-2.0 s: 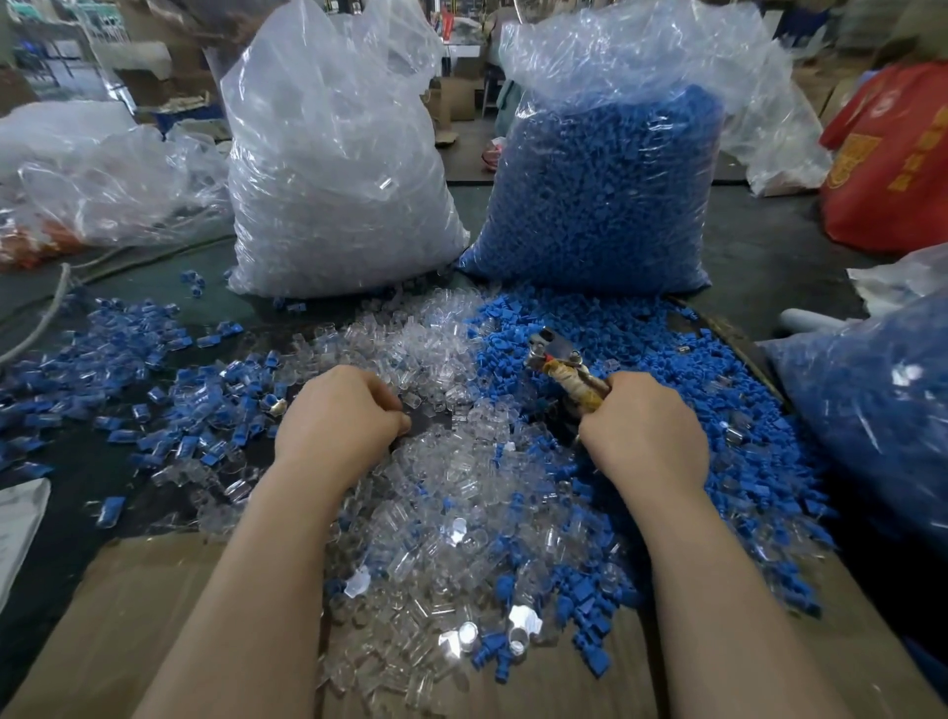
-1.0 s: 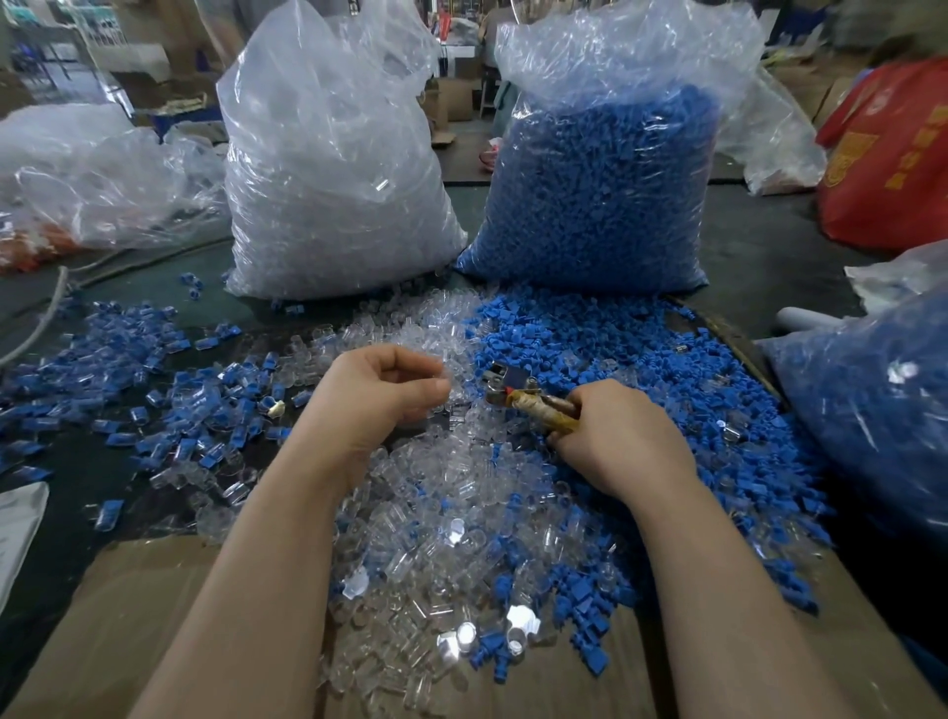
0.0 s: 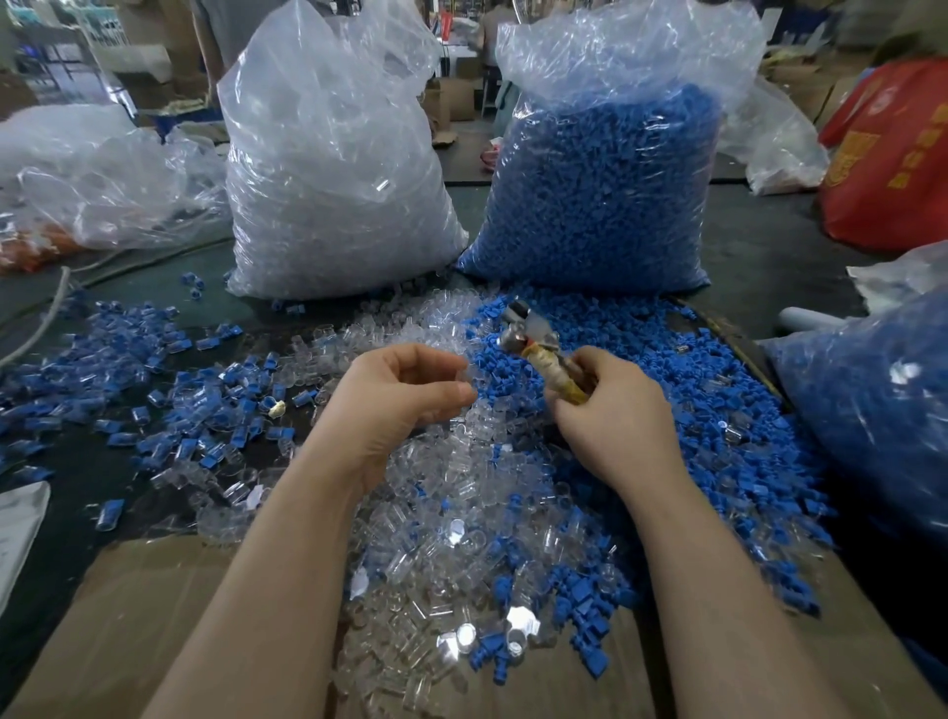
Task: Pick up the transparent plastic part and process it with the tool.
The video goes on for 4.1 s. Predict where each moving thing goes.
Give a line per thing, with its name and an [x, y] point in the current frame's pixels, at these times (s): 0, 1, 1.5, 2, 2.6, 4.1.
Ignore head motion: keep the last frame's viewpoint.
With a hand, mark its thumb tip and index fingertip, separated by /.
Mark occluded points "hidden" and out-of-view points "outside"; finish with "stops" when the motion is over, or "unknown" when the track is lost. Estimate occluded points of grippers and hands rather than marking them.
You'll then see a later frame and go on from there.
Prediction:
metal pliers with taped handle: [539, 351] [545, 311] [535, 317] [525, 325] [526, 324] [514, 382]
small transparent plastic part: [471, 378] [494, 373] [494, 367] [488, 356] [492, 357] [464, 341]
small blue plastic insert: hidden [504, 373] [501, 370] [494, 362] [496, 361] [470, 347]
left hand: [476, 400]/[465, 372] [497, 386]/[484, 359] [498, 383]/[491, 350] [497, 372]/[487, 350] [494, 368]/[486, 352] [463, 363]/[452, 324]
right hand: [550, 384]/[562, 391] [510, 359]/[517, 370] [505, 359]/[516, 372] [500, 366]/[505, 370] [504, 364]/[508, 368] [539, 427]/[534, 423]

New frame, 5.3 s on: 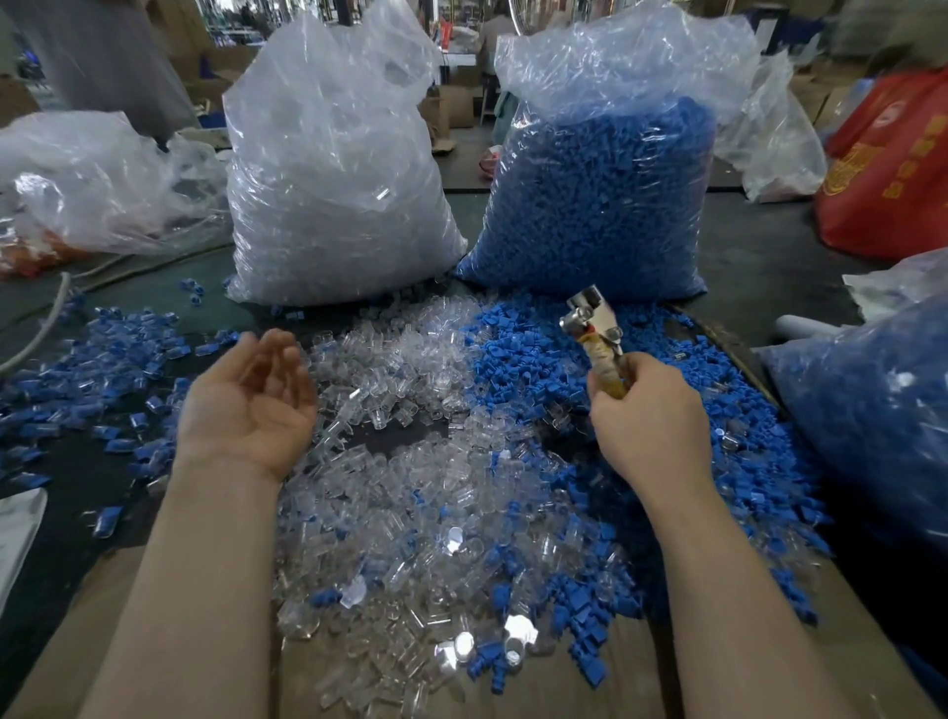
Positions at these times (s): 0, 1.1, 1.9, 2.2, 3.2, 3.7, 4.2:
metal pliers with taped handle: [598, 344] [538, 405] [563, 319] [565, 317] [532, 331] [533, 333] [528, 357]
small transparent plastic part: hidden hidden [473, 357] [486, 361] [490, 354] [491, 358] [466, 335]
small blue plastic insert: hidden hidden [518, 359] [519, 357] [500, 359] [497, 362] [474, 341]
left hand: [255, 335]/[275, 333] [415, 402]/[407, 403] [473, 370]/[480, 355] [480, 375]/[489, 359] [496, 373]/[495, 348] [496, 380]/[495, 349] [469, 353]/[459, 322]
right hand: [595, 371]/[603, 388] [569, 432]/[580, 426] [522, 356]/[527, 362] [523, 348]/[527, 360] [505, 362]/[510, 377] [502, 368]/[509, 384] [513, 397]/[519, 395]

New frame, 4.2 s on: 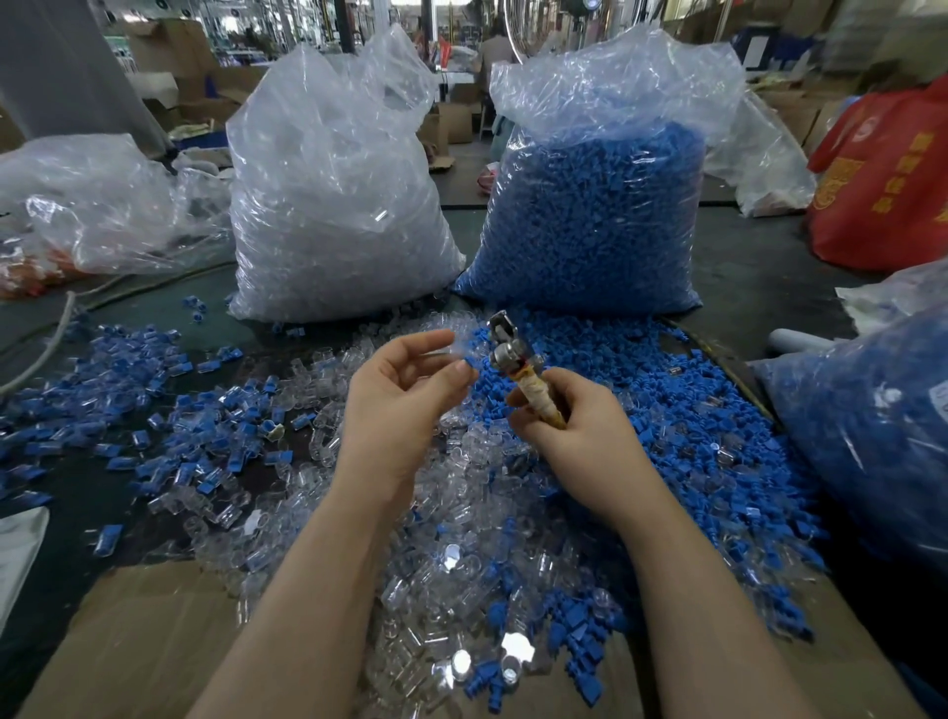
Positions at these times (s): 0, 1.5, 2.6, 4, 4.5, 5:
metal pliers with taped handle: [524, 374] [572, 375] [539, 383] [510, 380] [526, 364] [530, 363]
small transparent plastic part: [464, 353] [251, 377] hidden hidden hidden hidden
small transparent plastic part: hidden hidden hidden [477, 403] [487, 393] [486, 384]
left hand: [467, 370]/[456, 340] [246, 371]/[268, 367] [398, 432]/[411, 416] [494, 423]/[487, 390] [493, 414]/[490, 390] [492, 398]/[484, 380]
right hand: [509, 413]/[516, 410] [577, 396]/[576, 379] [531, 399]/[546, 405] [496, 412]/[505, 410] [495, 392]/[502, 391] [496, 391]/[504, 391]

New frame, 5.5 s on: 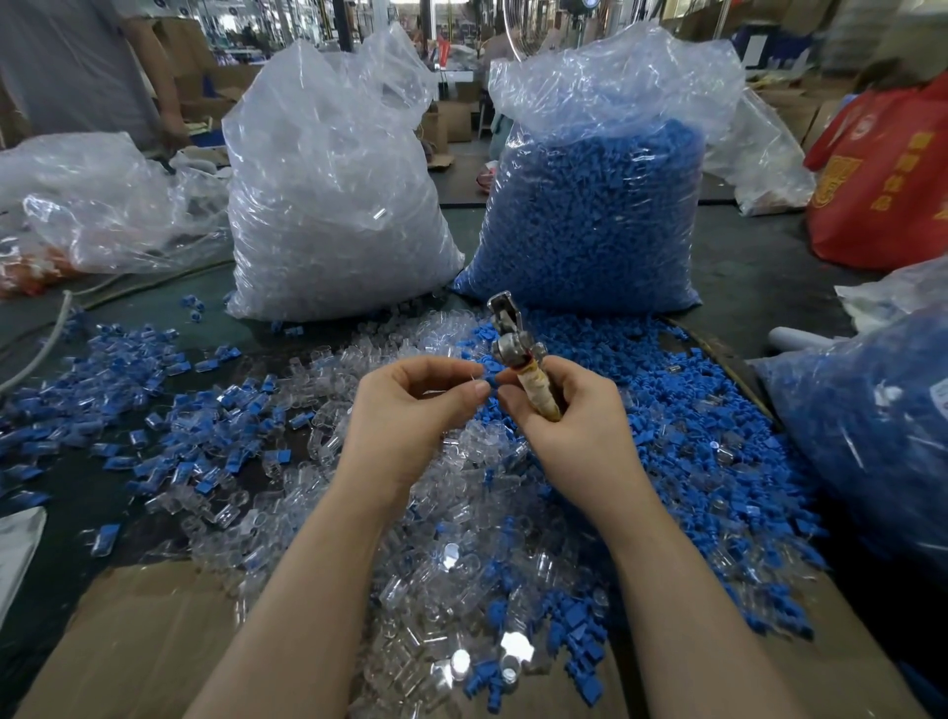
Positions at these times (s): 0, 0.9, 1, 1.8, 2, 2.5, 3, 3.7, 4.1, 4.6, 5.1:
metal pliers with taped handle: [526, 366] [517, 401] [519, 402] [544, 384] [573, 376] [538, 412] [534, 414] [527, 406] [529, 400] [557, 356] [561, 356]
small transparent plastic part: [487, 378] [471, 364] [473, 365] [317, 353] [241, 378] hidden hidden hidden hidden hidden hidden
small blue plastic insert: [493, 381] [477, 370] [478, 371] [310, 352] [237, 376] hidden hidden hidden hidden hidden hidden
left hand: [488, 391]/[480, 373] [478, 380]/[461, 352] [477, 381]/[462, 352] [314, 350]/[323, 349] [235, 371]/[255, 366] [394, 377]/[398, 373] [449, 439]/[455, 423] [444, 433]/[445, 418] [445, 417]/[448, 420] [445, 391]/[457, 370] [490, 426]/[503, 393]
right hand: [499, 386]/[505, 394] [521, 426]/[530, 426] [529, 431]/[530, 430] [551, 414]/[553, 404] [579, 407]/[583, 410] [553, 435]/[572, 438] [552, 436]/[568, 438] [547, 419]/[562, 427] [541, 414]/[557, 416] [526, 375]/[539, 388] [534, 372]/[549, 391]

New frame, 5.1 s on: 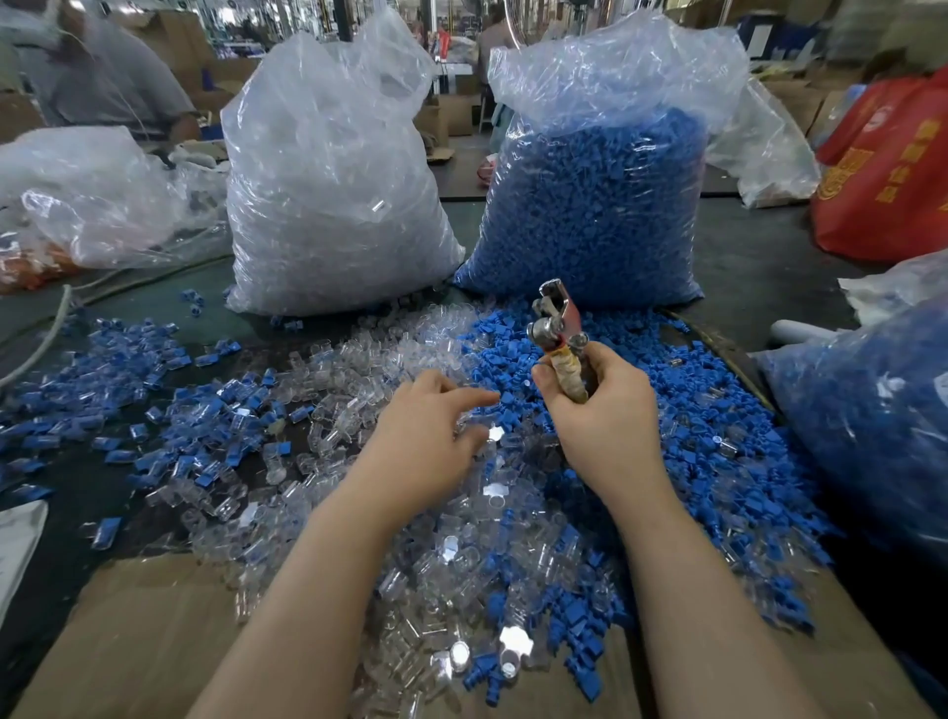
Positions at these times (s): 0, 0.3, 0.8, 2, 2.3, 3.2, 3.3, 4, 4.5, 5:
metal pliers with taped handle: [561, 348] [559, 351] [553, 353] [539, 354] stops
small transparent plastic part: hidden hidden [469, 435] [493, 368] [497, 367] [498, 367] [498, 367] [487, 353] [495, 359] [480, 349]
small blue plastic insert: hidden hidden hidden [503, 370] [502, 368] [505, 370] [504, 370] [493, 357] [501, 363] [486, 353]
left hand: [490, 419]/[504, 386] [499, 425]/[512, 422] [485, 433]/[493, 436] [487, 372]/[487, 356] [491, 374]/[494, 358] [500, 381]/[498, 356] [501, 383]/[498, 356] [489, 370]/[483, 351] [498, 375]/[489, 352] [485, 369]/[479, 345]
right hand: [534, 364]/[550, 383] [532, 367]/[544, 381] [530, 368]/[540, 378] [508, 372]/[519, 382] [506, 375]/[517, 385] [514, 375]/[525, 392] [514, 375]/[525, 392] [508, 366]/[515, 379] [507, 366]/[517, 388] [514, 373]/[518, 382]

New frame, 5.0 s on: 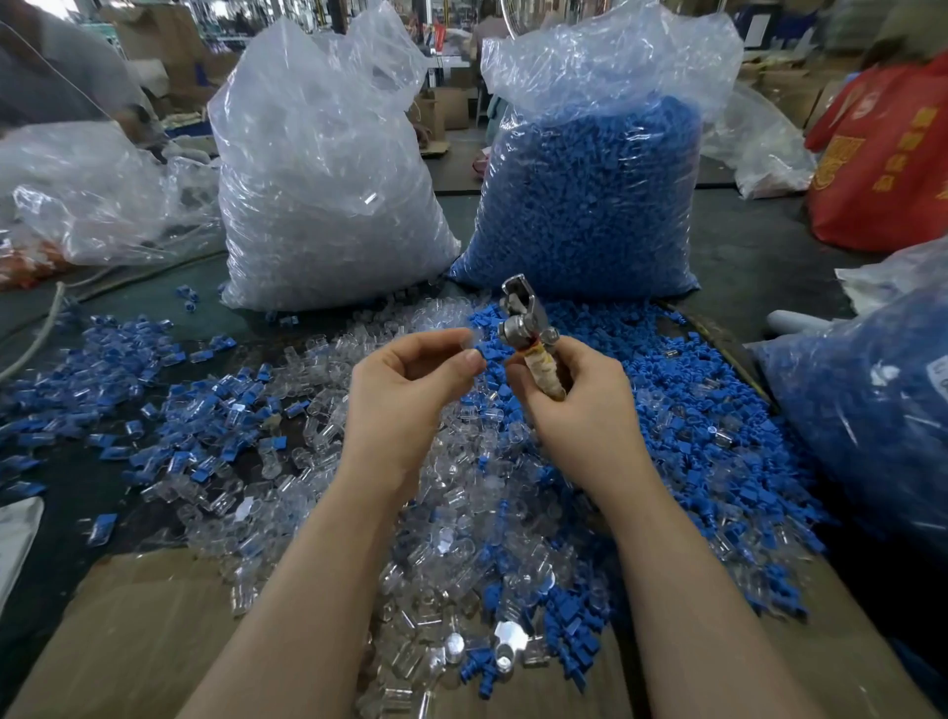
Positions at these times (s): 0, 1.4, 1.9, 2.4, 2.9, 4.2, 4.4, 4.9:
metal pliers with taped handle: [533, 344] [518, 363] [513, 379] [518, 386] [513, 380] [525, 374] [518, 385] [504, 400]
small transparent plastic part: [474, 341] [459, 338] [461, 332] [457, 337] [471, 341] [320, 336] [235, 374] hidden
small blue plastic insert: [480, 345] [466, 341] [468, 337] [466, 340] [475, 347] [312, 332] [230, 372] hidden
left hand: [478, 361]/[472, 337] [467, 356]/[464, 330] [466, 353]/[457, 319] [465, 355]/[461, 321] [469, 355]/[456, 308] [313, 333]/[328, 333] [227, 371]/[242, 361] [474, 343]/[478, 356]
right hand: [508, 365]/[513, 374] [499, 383]/[503, 380] [493, 400]/[500, 393] [526, 416]/[512, 410] [512, 415]/[501, 396] [535, 408]/[539, 400] [528, 416]/[529, 404] [519, 421]/[519, 403]

